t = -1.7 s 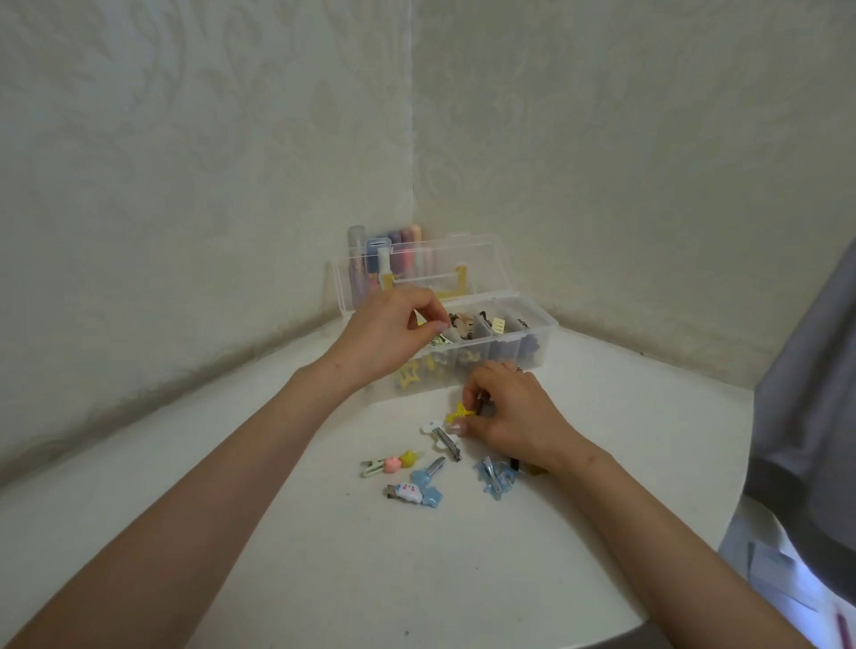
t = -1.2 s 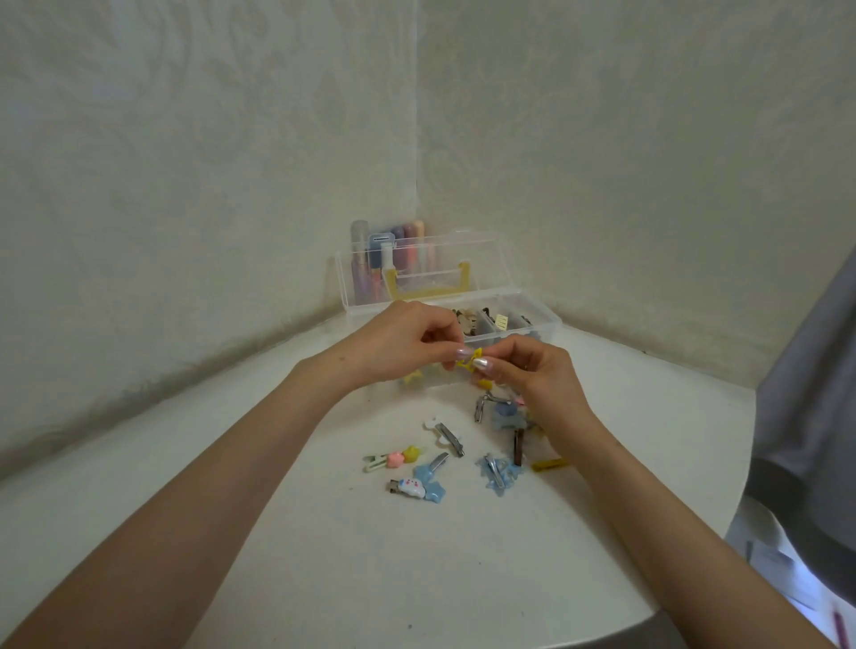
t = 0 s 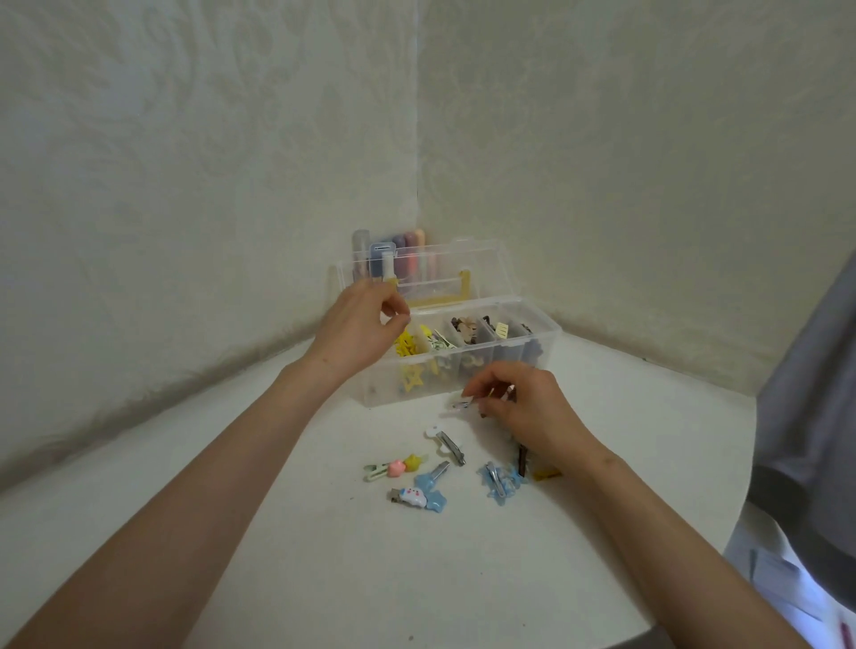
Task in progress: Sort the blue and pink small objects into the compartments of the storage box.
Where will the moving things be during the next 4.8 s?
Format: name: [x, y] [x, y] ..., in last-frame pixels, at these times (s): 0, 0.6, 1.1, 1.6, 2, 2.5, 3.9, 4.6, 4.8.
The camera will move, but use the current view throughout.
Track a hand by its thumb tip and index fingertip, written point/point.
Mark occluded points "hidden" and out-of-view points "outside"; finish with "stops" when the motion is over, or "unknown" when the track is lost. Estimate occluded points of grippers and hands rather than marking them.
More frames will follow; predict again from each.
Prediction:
pale silver hair clip: [460, 404] [464, 361] [382, 331] hidden hidden hidden hidden hidden hidden
periwinkle blue hair clip: [507, 417] [507, 417] [485, 408] [470, 392] [451, 364] [364, 310] hidden hidden hidden
white and silver hair clip: [447, 446] [447, 446] [447, 446] [447, 446] [447, 446] [439, 437] [457, 367] [371, 324] [373, 350]
left hand: [403, 313]/[406, 314] [459, 357]/[463, 358] [374, 324]/[371, 326] [407, 326]/[401, 322] [463, 377]/[457, 358] [376, 318]/[370, 308] [460, 368]/[461, 362] [368, 310]/[378, 311] [371, 326]/[371, 317]
right hand: [478, 402]/[468, 398] [475, 383]/[478, 367] [476, 409]/[467, 405] [476, 379]/[466, 367] [463, 359]/[460, 350] [436, 437]/[431, 416] [465, 369]/[467, 363] [428, 453]/[417, 441] [415, 456]/[408, 437]

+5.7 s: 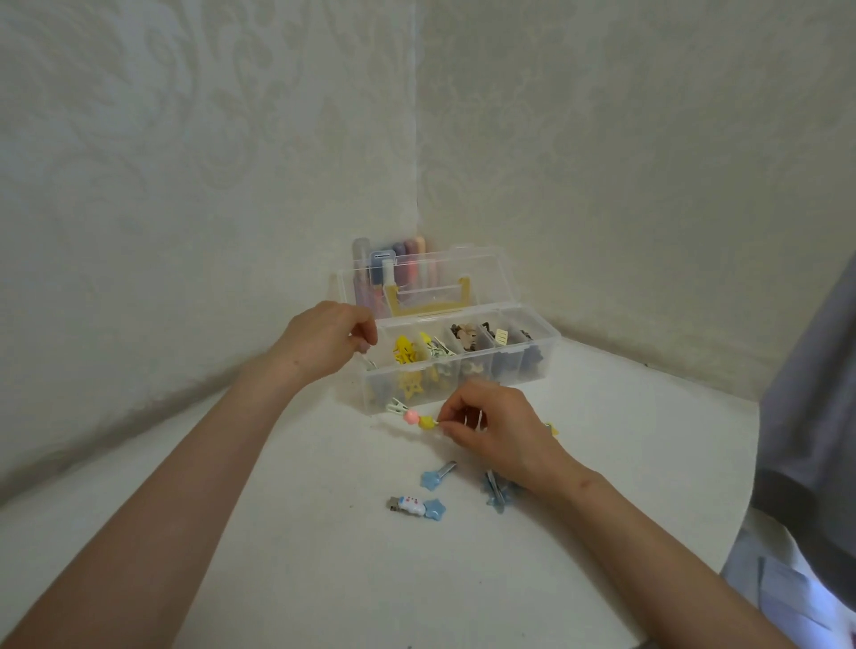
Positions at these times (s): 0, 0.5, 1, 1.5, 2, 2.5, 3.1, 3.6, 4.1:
pink and green bead hair clip: [412, 416] [418, 400] [444, 359] [440, 332] [440, 340] stops
blue star hair clip: [436, 476] [436, 476] [436, 476] [436, 476] [436, 476] [428, 437] [452, 379] [360, 326] hidden
white and blue hair clip: [416, 507] [416, 507] [416, 507] [416, 507] [416, 507] [416, 507] [416, 507] [416, 507] [413, 475]
left hand: [361, 338]/[371, 337] [381, 319]/[385, 325] [437, 345]/[433, 336] [439, 314]/[432, 315] [435, 323]/[439, 324] [426, 340]/[432, 341] [446, 378]/[454, 370] [364, 326]/[354, 316] [370, 314]/[362, 317]
right hand: [441, 424]/[441, 426] [450, 414]/[447, 415] [462, 383]/[460, 386] [472, 387]/[462, 387] [449, 431]/[437, 424] [444, 431]/[445, 431] [463, 380]/[462, 372] [396, 500]/[408, 472] [404, 476]/[421, 463]

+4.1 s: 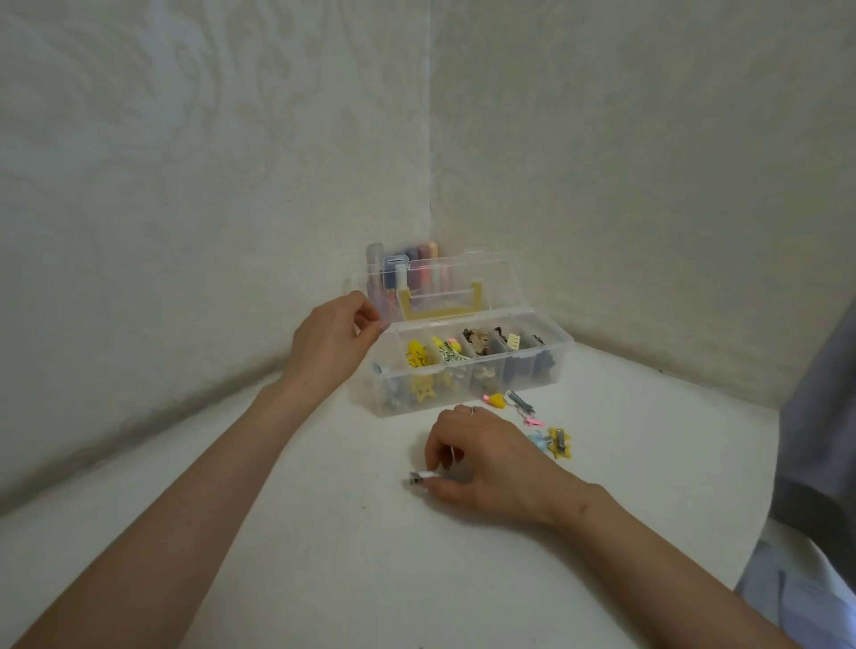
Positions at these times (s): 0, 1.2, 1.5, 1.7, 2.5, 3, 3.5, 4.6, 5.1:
white and blue hair clip: [425, 478] [380, 342] [389, 367] hidden hidden hidden hidden hidden hidden
white bow hair clip: [520, 401] [519, 402] [517, 403] [501, 410] [474, 387] [380, 330] [384, 369] hidden hidden
yellow and pink hair clip: [495, 400] [495, 400] [495, 400] [495, 400] [495, 400] [476, 418] [473, 406] [389, 365] [389, 365]
left hand: [383, 318]/[375, 320] [384, 330]/[369, 326] [396, 346]/[380, 335] [402, 337]/[392, 334] [473, 375]/[479, 374] [377, 317]/[377, 316] [385, 328]/[391, 324] [376, 332]/[379, 330] [503, 413]/[500, 386]
right hand: [416, 478]/[433, 466] [503, 394]/[503, 388] [511, 400]/[506, 384] [514, 412]/[497, 400] [484, 387]/[482, 378] [469, 427]/[458, 405] [476, 412]/[470, 403] [493, 379]/[490, 377] [546, 418]/[540, 397]

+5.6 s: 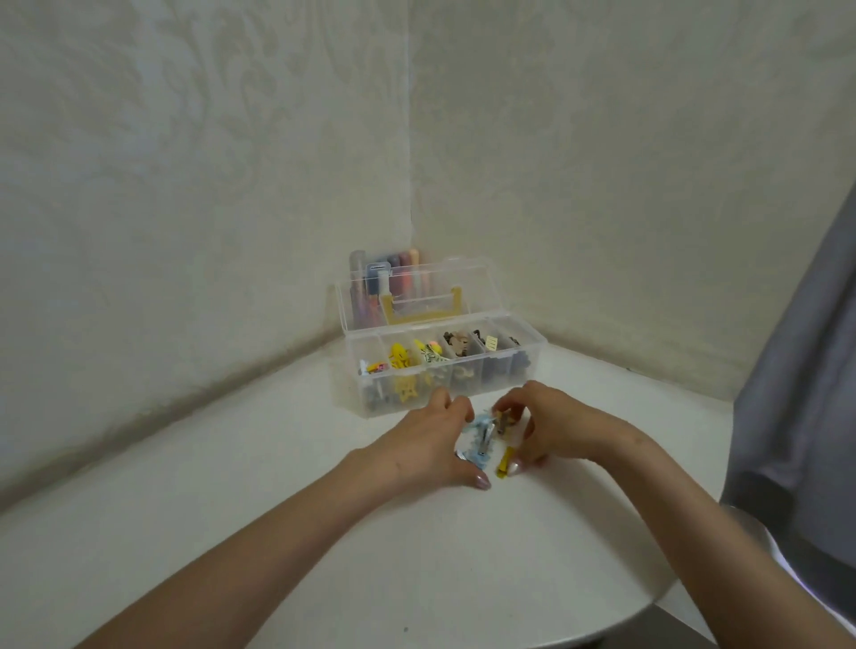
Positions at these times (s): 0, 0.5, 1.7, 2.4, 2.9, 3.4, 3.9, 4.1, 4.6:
yellow flower hair clip: [502, 423] [445, 426] [389, 323] [376, 364] hidden hidden hidden hidden hidden
yellow bar hair clip: [506, 462] [435, 444] [439, 444] [439, 415] [451, 395] [368, 354] [368, 370] [368, 370] hidden
light blue hair clip: [483, 422] [427, 414] [417, 416] [417, 416] [417, 416] [417, 416] [415, 418] [416, 417] [433, 397]
blue hair clip with dark metal clasp: [487, 439] [422, 434] [420, 443] stops
blue snowflake hair clip: [472, 454] [409, 447] [396, 447] stops
left hand: [491, 484]/[474, 421] [418, 450]/[415, 413] [383, 327]/[383, 321] [370, 333]/[378, 320] [447, 391]/[444, 390] [365, 330]/[359, 325] [368, 346]/[367, 355] [371, 330]/[370, 338] [442, 404]/[446, 386]
right hand: [507, 475]/[491, 416] [440, 445]/[440, 414] [430, 456]/[429, 437] [440, 416]/[444, 422] [453, 400]/[460, 383] [432, 414]/[429, 402] [435, 414]/[435, 409] [438, 414]/[437, 414] [442, 408]/[447, 415]

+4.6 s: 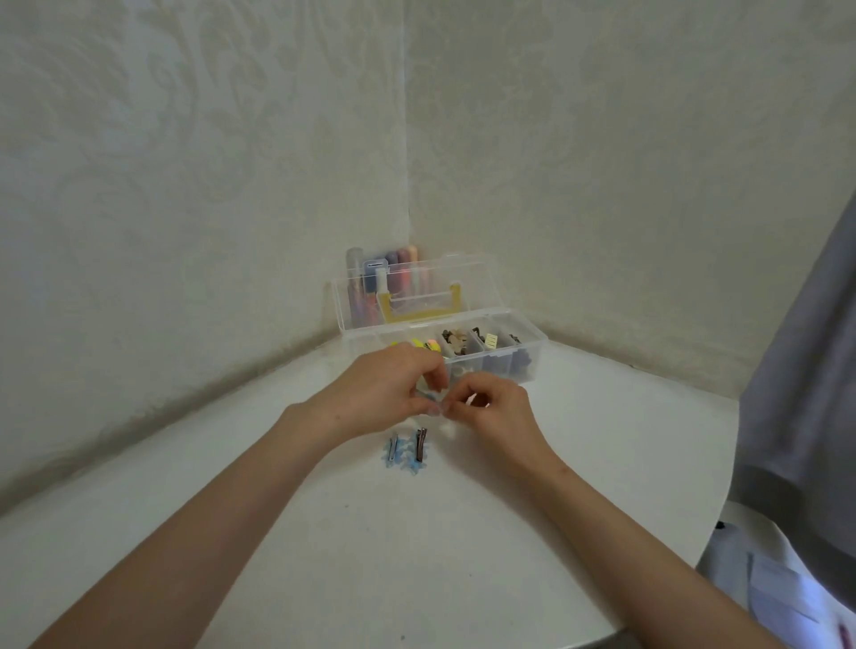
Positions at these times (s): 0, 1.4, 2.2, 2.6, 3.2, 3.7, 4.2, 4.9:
light blue hair clip: [431, 397] [366, 358] hidden hidden hidden hidden hidden hidden
blue hair clip with dark metal clasp: [420, 446] [420, 446] [420, 446] [410, 444] [425, 400] [431, 359] [377, 287] [365, 342]
blue snowflake hair clip: [395, 451] [395, 451] [395, 451] [395, 451] [395, 451] [395, 451] [392, 448] [409, 427]
left hand: [440, 404]/[444, 385] [383, 352]/[359, 343] [410, 338]/[403, 334] [358, 326]/[355, 318] [405, 341]/[403, 337] [423, 365]/[414, 356] [373, 306]/[370, 286] [371, 345]/[360, 331]
right hand: [440, 408]/[445, 415] [427, 406]/[432, 405] [423, 397]/[426, 379] [398, 461]/[399, 425] [428, 398]/[439, 384] [426, 391]/[443, 352] [384, 465]/[384, 431] [408, 435]/[403, 425]

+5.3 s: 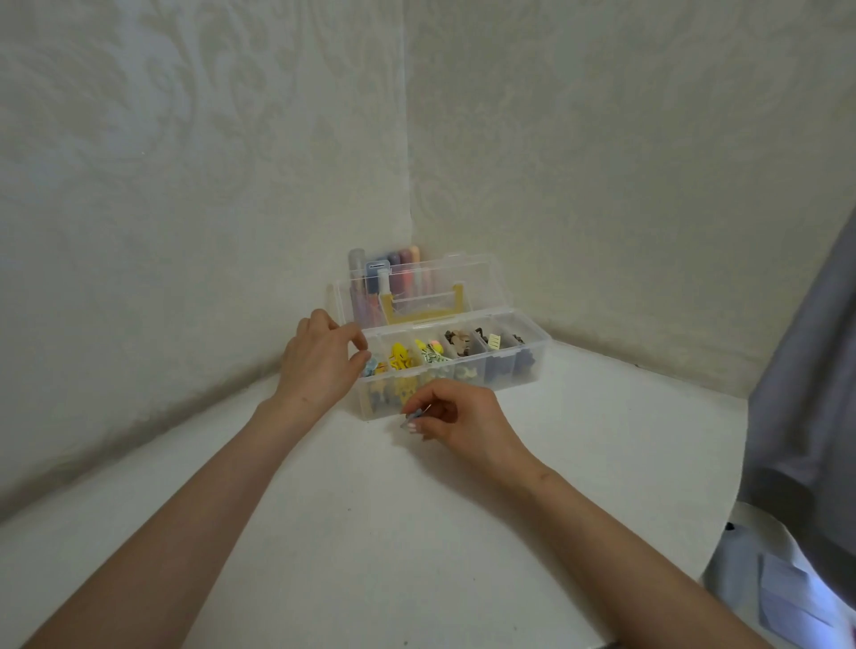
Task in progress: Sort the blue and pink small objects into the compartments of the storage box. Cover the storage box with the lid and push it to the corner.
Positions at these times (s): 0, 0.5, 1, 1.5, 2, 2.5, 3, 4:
clear storage box with yellow handle: [448, 363] [448, 363] [448, 363] [448, 363] [451, 364] [463, 373] [464, 374] [537, 355]
blue snowflake hair clip: [413, 419] [398, 362] [375, 368] [375, 369] [375, 369] hidden hidden hidden
left hand: [365, 346]/[360, 339] [338, 328]/[336, 315] [349, 336]/[336, 320] [348, 340]/[341, 321] [351, 339]/[349, 317] [377, 329]/[383, 325] [381, 342]/[403, 342] [483, 341]/[478, 301]
right hand: [415, 424]/[405, 416] [403, 355]/[394, 351] [385, 358]/[373, 362] [536, 290]/[539, 288] [535, 269]/[501, 292] [541, 330]/[525, 314] [538, 335]/[523, 328] [577, 378]/[606, 330]

